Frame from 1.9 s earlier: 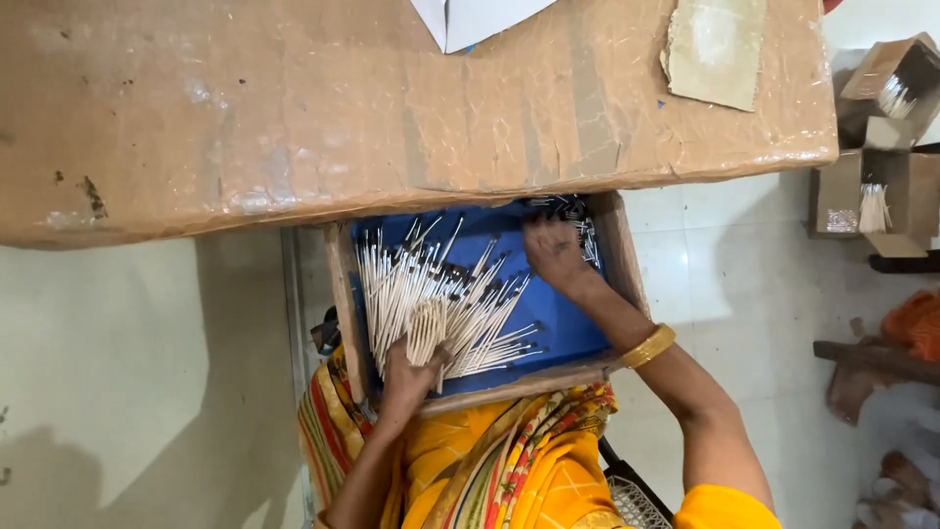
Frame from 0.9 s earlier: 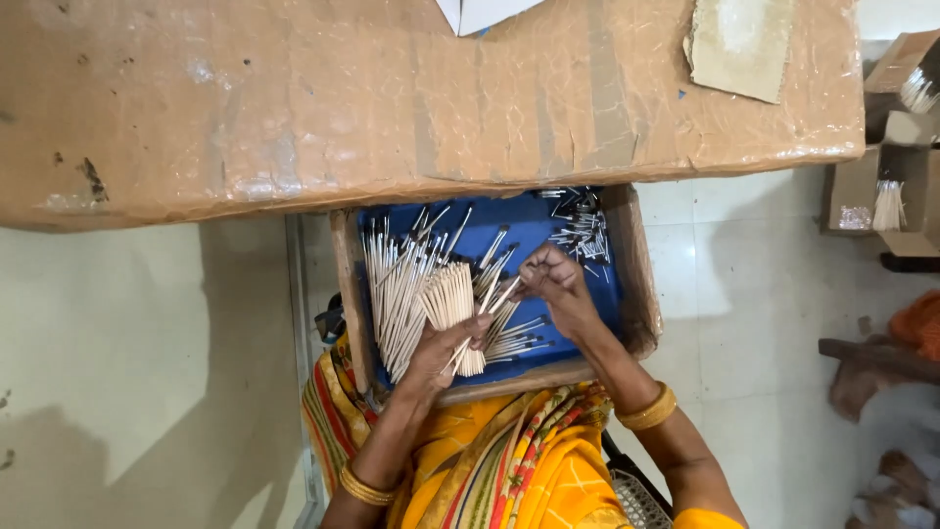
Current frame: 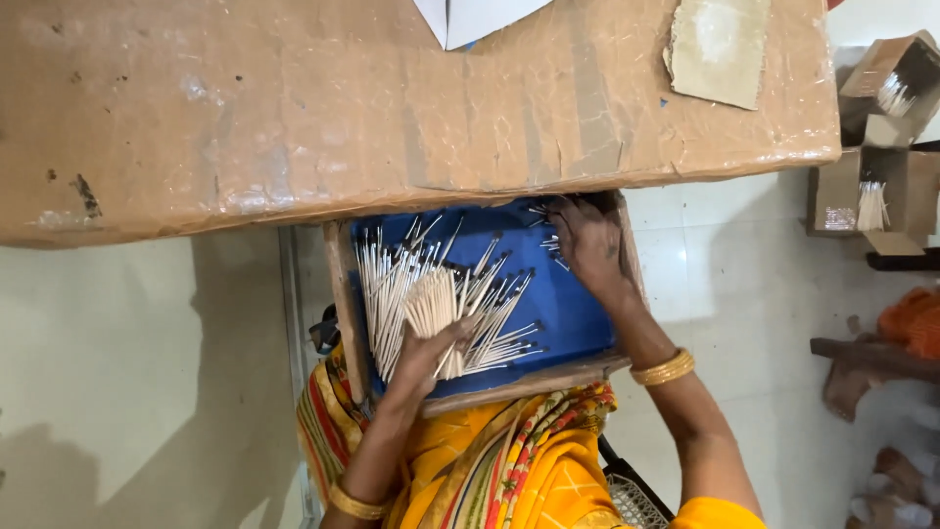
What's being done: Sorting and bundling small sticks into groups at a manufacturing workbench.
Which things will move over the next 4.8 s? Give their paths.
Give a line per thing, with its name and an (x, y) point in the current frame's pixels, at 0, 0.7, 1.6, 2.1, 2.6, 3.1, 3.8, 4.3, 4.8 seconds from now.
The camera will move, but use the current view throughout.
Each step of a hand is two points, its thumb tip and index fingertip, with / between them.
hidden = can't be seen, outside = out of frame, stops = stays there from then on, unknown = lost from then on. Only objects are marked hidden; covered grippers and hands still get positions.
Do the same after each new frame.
bundle of pale wooden sticks: (435, 312) (482, 339) (454, 315) (473, 327) (428, 328) (460, 312) (451, 342) (417, 326) (472, 351)
left hand: (464, 324)/(440, 306) (485, 345)/(474, 325) (480, 326)/(481, 318) (487, 339)/(481, 324) (453, 345)/(438, 335) (487, 322)/(489, 317) (459, 354)/(446, 331) (450, 331)/(449, 329) (482, 351)/(468, 324)
right hand: (558, 220)/(553, 208) (520, 277)/(517, 274) (521, 274)/(521, 278) (520, 280)/(519, 286) (552, 230)/(546, 219) (534, 265)/(532, 267) (476, 266)/(482, 262) (493, 269)/(493, 267) (493, 291)/(494, 294)

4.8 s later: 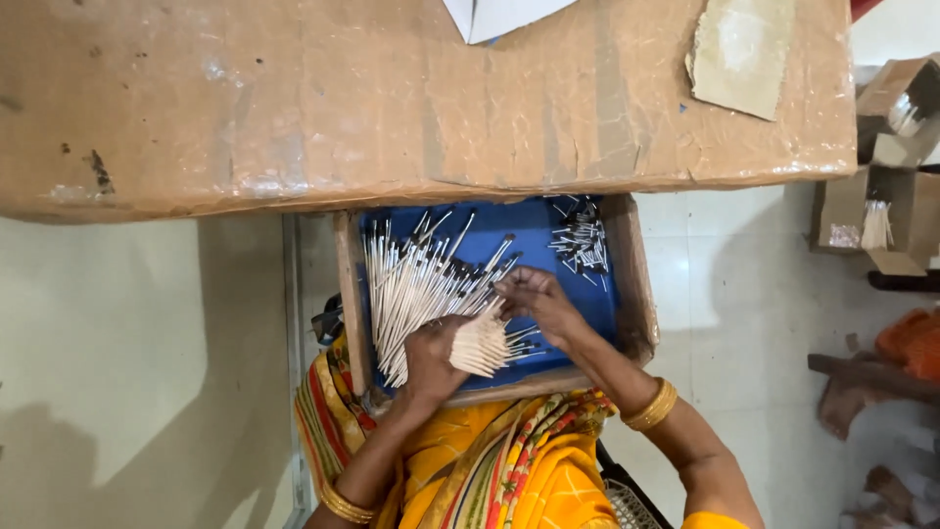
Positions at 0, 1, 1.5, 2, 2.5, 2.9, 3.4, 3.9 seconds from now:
bundle of pale wooden sticks: (479, 344) (441, 325) (436, 329) (444, 308) (452, 314) (454, 336) (447, 319) (456, 318)
left hand: (489, 344)/(475, 317) (445, 337)/(432, 308) (455, 340)/(442, 325) (473, 315)/(474, 307) (484, 325)/(484, 319) (460, 349)/(451, 326) (476, 331)/(439, 318) (482, 330)/(482, 327)
right hand: (501, 284)/(502, 288) (620, 198)/(627, 180) (574, 205)/(574, 202) (533, 244)/(532, 243) (530, 269)/(532, 274) (540, 240)/(538, 223) (522, 254)/(518, 251) (531, 273)/(530, 276)

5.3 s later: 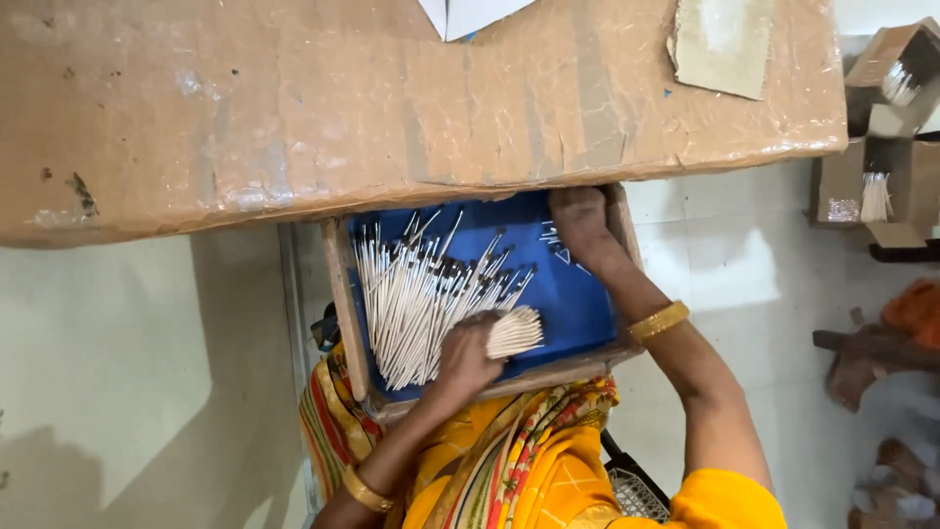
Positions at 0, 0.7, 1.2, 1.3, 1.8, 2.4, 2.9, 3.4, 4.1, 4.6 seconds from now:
bundle of pale wooden sticks: (511, 334) (460, 310) (489, 343) (473, 339) (437, 313) (463, 321) (434, 322) (452, 312) (433, 322) (438, 314)
left hand: (485, 353)/(494, 317) (485, 322)/(482, 321) (498, 341)/(481, 324) (481, 342)/(469, 325) (467, 323)/(460, 311) (482, 331)/(479, 318) (457, 339)/(439, 325) (482, 321)/(480, 314) (456, 333)/(442, 324) (463, 317)/(456, 307)
right hand: (560, 205)/(558, 200) (533, 256)/(529, 258) (522, 276)/(520, 281) (528, 265)/(522, 264) (514, 251)/(514, 250) (511, 279)/(512, 280) (551, 211)/(540, 194) (518, 266)/(521, 269) (540, 215)/(537, 211) (527, 236)/(524, 231)

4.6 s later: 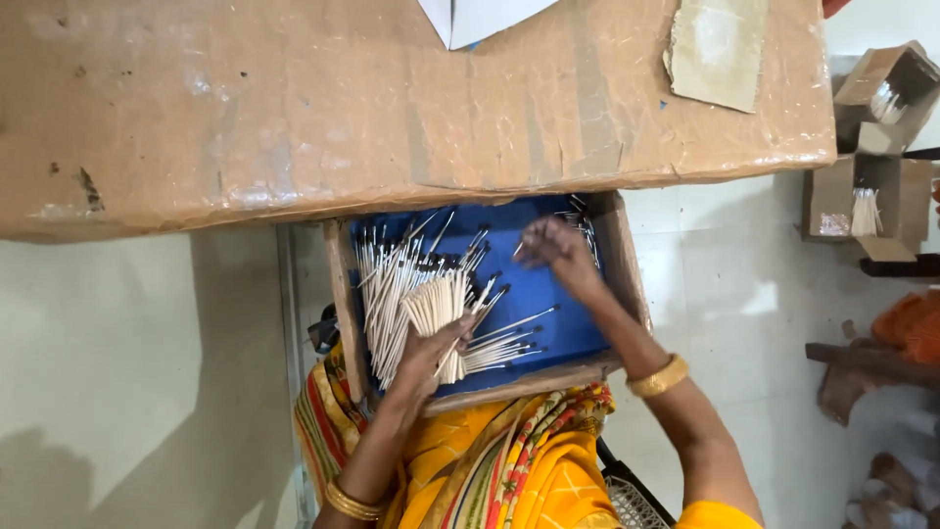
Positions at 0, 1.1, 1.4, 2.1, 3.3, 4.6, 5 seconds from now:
bundle of pale wooden sticks: (439, 317) (431, 332) (440, 318) (467, 341) (463, 322) (442, 339) (429, 329)
left hand: (465, 320)/(458, 311) (453, 344)/(435, 326) (468, 325)/(471, 321) (470, 341)/(462, 326) (474, 332)/(472, 314) (454, 346)/(451, 332) (453, 332)/(435, 313)
right hand: (529, 241)/(526, 236) (558, 221)/(552, 204) (524, 254)/(519, 252) (532, 263)/(527, 257) (511, 275)/(510, 277) (539, 252)/(535, 248) (518, 248)/(519, 244)

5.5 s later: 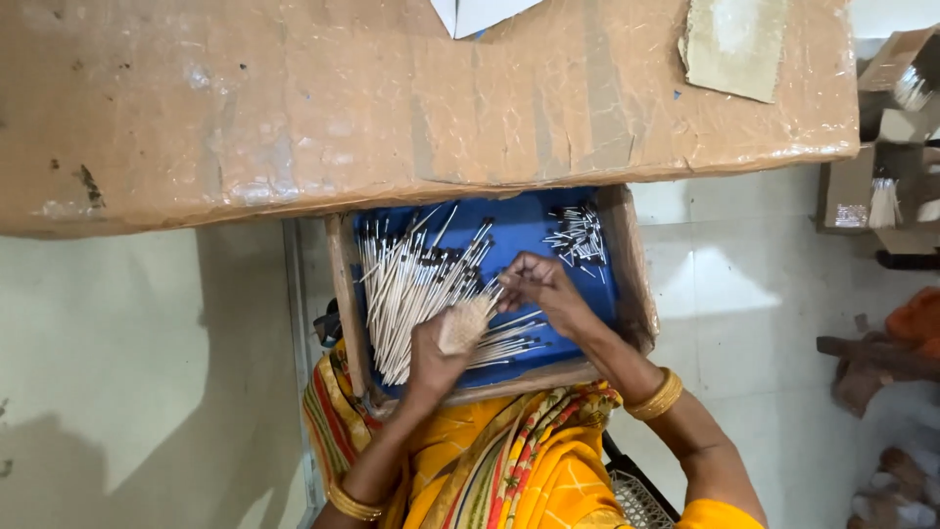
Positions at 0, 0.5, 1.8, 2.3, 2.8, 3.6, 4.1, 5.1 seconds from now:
bundle of pale wooden sticks: (464, 325) (422, 326) (426, 322) (457, 311) (430, 337) (444, 316) (428, 336) (473, 324)
left hand: (479, 332)/(474, 318) (445, 341)/(436, 322) (452, 329)/(428, 309) (485, 317)/(486, 317) (449, 342)/(438, 317) (473, 321)/(478, 316) (443, 345)/(435, 320) (487, 328)/(482, 310)
right hand: (506, 278)/(506, 283) (573, 222)/(570, 209) (550, 216)/(553, 210) (521, 268)/(524, 271) (549, 229)/(542, 218) (523, 263)/(523, 266) (560, 218)/(553, 193) (515, 268)/(519, 271)

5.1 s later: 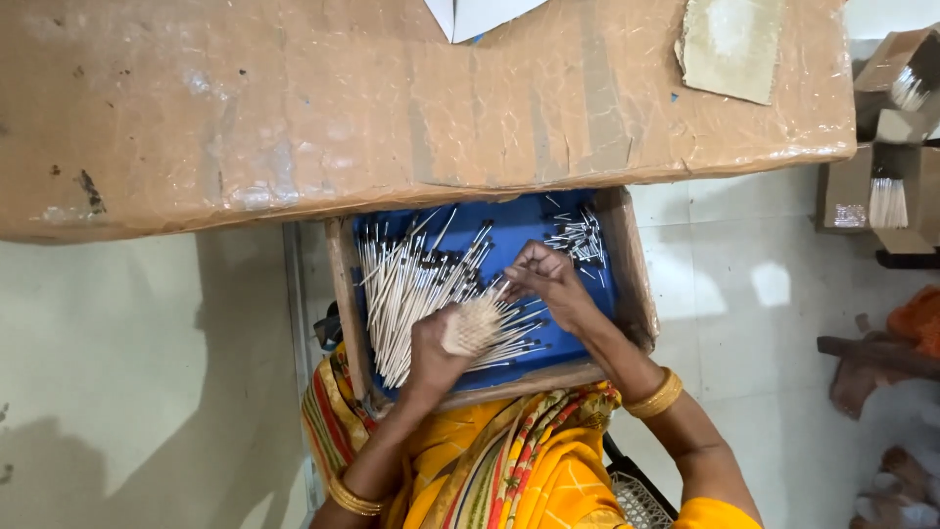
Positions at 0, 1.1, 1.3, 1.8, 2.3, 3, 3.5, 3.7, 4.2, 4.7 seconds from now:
bundle of pale wooden sticks: (472, 326) (424, 326) (448, 315) (470, 336) (430, 325) (483, 341) (422, 327) (428, 314) (454, 308) (433, 313)
left hand: (485, 331)/(480, 313) (452, 333)/(416, 323) (478, 323)/(482, 314) (465, 346)/(469, 328) (456, 332)/(441, 323) (489, 341)/(478, 318) (442, 340)/(435, 324) (457, 322)/(443, 302) (487, 316)/(486, 308) (448, 334)/(428, 315)
right hand: (512, 270)/(517, 273) (538, 224)/(534, 213) (530, 257)/(525, 257) (527, 277)/(522, 274) (551, 223)/(550, 207) (516, 280)/(518, 279) (561, 221)/(557, 211) (559, 215)/(555, 207) (523, 264)/(524, 267) (561, 217)/(560, 208)

